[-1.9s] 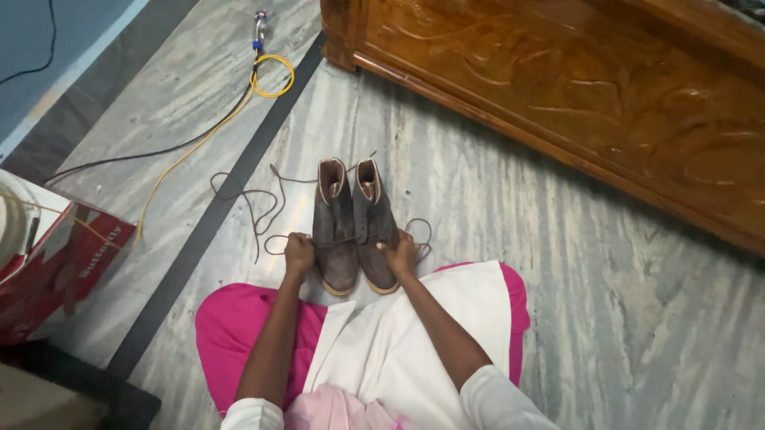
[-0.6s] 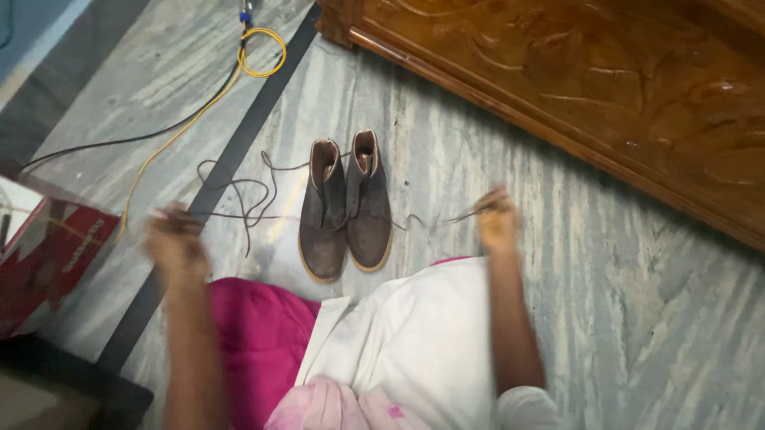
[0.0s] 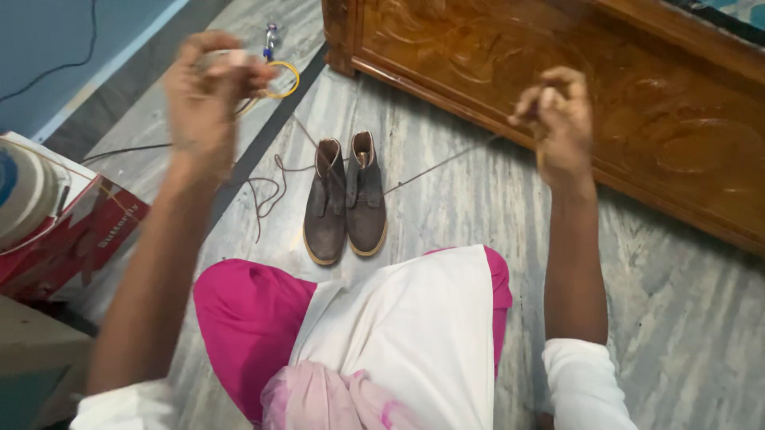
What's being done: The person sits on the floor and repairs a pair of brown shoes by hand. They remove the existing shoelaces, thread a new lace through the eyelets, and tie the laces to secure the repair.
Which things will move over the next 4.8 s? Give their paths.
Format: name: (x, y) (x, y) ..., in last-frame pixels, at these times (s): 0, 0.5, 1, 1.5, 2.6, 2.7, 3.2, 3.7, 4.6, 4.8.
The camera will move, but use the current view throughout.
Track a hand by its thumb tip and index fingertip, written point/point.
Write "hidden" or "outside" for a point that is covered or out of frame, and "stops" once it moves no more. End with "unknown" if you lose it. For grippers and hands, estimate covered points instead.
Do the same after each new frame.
brown shoelace: (385, 193) (389, 198) (394, 200) (391, 165) (376, 236) (373, 234) (370, 238) (366, 235) (276, 175) (266, 167)
brown ankle boot: (366, 199) (366, 199) (366, 199) (366, 199) (366, 199) (371, 218) (374, 221) stops
left hand: (241, 58)/(236, 46) (394, 79)/(397, 68) (412, 75)/(416, 63) (430, 86)/(435, 68) (359, 218)/(355, 214) (365, 227)/(359, 223) (360, 235)/(356, 228) (360, 236)/(357, 229) (168, 123)/(174, 126) (125, 91)/(130, 89)
right hand: (549, 86)/(547, 75) (479, 73)/(475, 21) (463, 91)/(444, 86) (438, 96)/(452, 87) (395, 227)/(395, 224) (382, 232)/(383, 230) (371, 237)/(371, 233) (365, 237)/(367, 235) (423, 264)/(424, 259) (420, 264)/(420, 259)

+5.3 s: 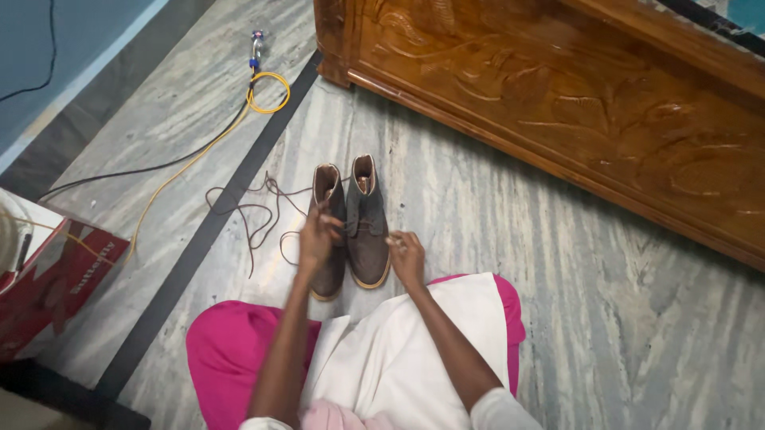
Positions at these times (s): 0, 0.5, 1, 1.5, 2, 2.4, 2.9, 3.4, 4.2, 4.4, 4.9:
brown shoelace: (347, 226) (353, 233) (354, 236) (363, 236) (381, 234) (371, 231) (369, 236) (367, 235) (365, 239) (363, 245) (358, 275)
left hand: (323, 220)/(328, 217) (366, 239)/(363, 235) (374, 233)/(373, 230) (376, 235)/(372, 235) (336, 248)/(337, 230) (319, 249)/(317, 246) (348, 242)/(349, 221) (347, 234)/(344, 233) (349, 239)/(355, 232) (356, 238)/(355, 237) (369, 230)/(358, 234)
right hand: (389, 241)/(393, 234) (383, 230)/(386, 223) (384, 234)/(384, 229) (384, 233)/(382, 231) (436, 221)/(436, 209) (422, 227)/(419, 222) (383, 238)/(384, 223) (381, 235)/(376, 233) (375, 250)/(371, 233) (366, 273)/(367, 262) (335, 382)/(335, 388)

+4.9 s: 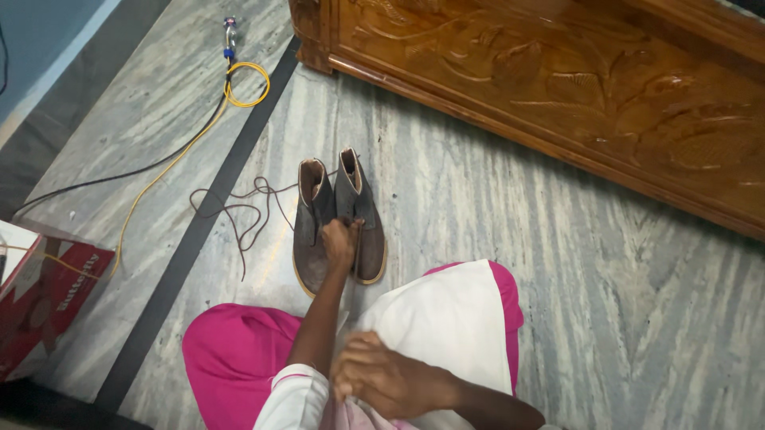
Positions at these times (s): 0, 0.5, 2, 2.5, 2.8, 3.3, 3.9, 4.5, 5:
brown shoelace: (356, 275) (382, 293) (352, 223) (357, 219) (341, 213) (267, 200) (328, 226) (320, 230) (333, 216)
left hand: (362, 221)/(351, 226) (362, 222)/(347, 222) (331, 219)/(332, 216) (340, 215)/(341, 217) (302, 209)/(306, 211) (81, 186)/(68, 175) (308, 249)/(296, 253) (231, 238)/(234, 238) (267, 195)/(278, 193)
right hand: (342, 387)/(341, 393) (424, 276)/(404, 254) (371, 222)/(373, 216) (422, 248)/(422, 245) (421, 247)/(422, 243) (418, 246)/(418, 243) (407, 249)/(406, 247) (370, 244)/(369, 241) (397, 214)/(382, 214)

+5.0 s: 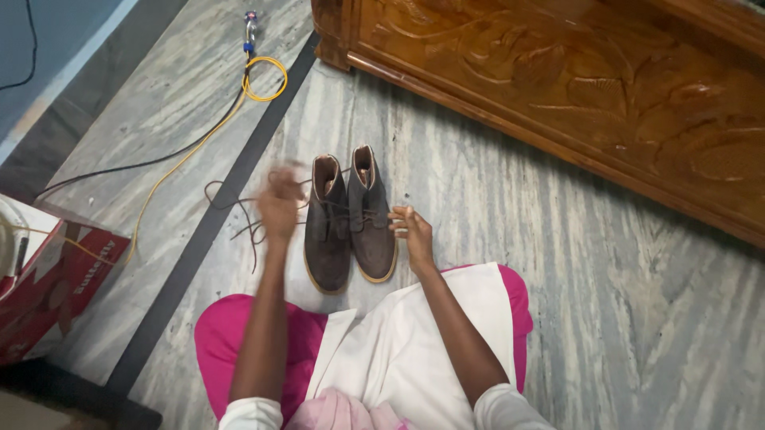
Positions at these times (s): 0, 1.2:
left hand: (283, 185)/(294, 183) (366, 230)/(363, 226)
right hand: (410, 212)/(395, 212) (384, 217)/(388, 213)

